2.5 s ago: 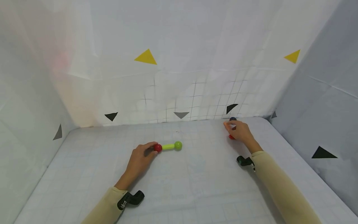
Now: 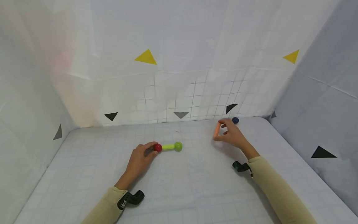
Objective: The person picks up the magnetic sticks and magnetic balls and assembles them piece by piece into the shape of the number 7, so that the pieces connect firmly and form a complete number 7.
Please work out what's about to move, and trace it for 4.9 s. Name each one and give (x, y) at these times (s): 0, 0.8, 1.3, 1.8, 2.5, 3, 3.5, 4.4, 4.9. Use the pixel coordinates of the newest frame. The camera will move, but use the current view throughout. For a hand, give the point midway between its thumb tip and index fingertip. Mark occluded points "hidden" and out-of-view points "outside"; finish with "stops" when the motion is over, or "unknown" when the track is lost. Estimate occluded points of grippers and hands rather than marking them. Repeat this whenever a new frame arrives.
long peach magnetic stick: (217, 130) (208, 133) (203, 137) (197, 141) (190, 147) (185, 152) (181, 156) (177, 158) (177, 159)
right hand: (220, 129) (211, 133) (205, 137) (200, 141) (193, 147) (187, 151) (183, 156) (181, 158) (179, 158)

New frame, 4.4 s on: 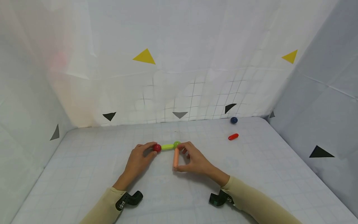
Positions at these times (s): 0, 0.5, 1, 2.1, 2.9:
left hand: (160, 149) (160, 149) (160, 149) (177, 155) (181, 154)

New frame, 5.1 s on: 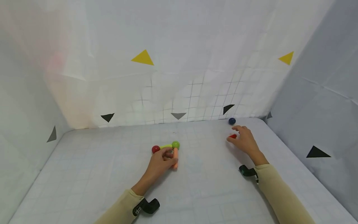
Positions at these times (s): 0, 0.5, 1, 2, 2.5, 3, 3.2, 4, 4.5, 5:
short red magnetic stick: (233, 136) (232, 137) (230, 135) (214, 136) (203, 142) (195, 149) (193, 151) (180, 165) (176, 171) (175, 173)
right hand: (234, 134) (235, 138) (234, 136) (217, 136) (206, 143) (198, 150) (196, 152) (182, 166) (178, 171) (177, 174)

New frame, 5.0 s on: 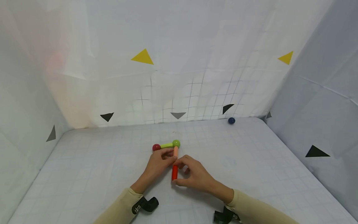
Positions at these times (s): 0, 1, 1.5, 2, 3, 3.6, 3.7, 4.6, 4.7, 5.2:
short red magnetic stick: (175, 172) (176, 172) (178, 172) (181, 173) (185, 168) (181, 172) (180, 173) (175, 173) stops
right hand: (177, 174) (178, 172) (179, 174) (181, 176) (185, 169) (183, 174) (182, 174) (178, 174) stops

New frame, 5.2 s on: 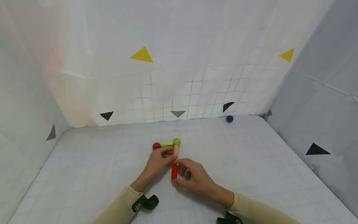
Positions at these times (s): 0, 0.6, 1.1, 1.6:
left hand: (179, 153) (178, 159) (179, 163) (179, 163)
right hand: (178, 172) (177, 172) (178, 171) (184, 162)

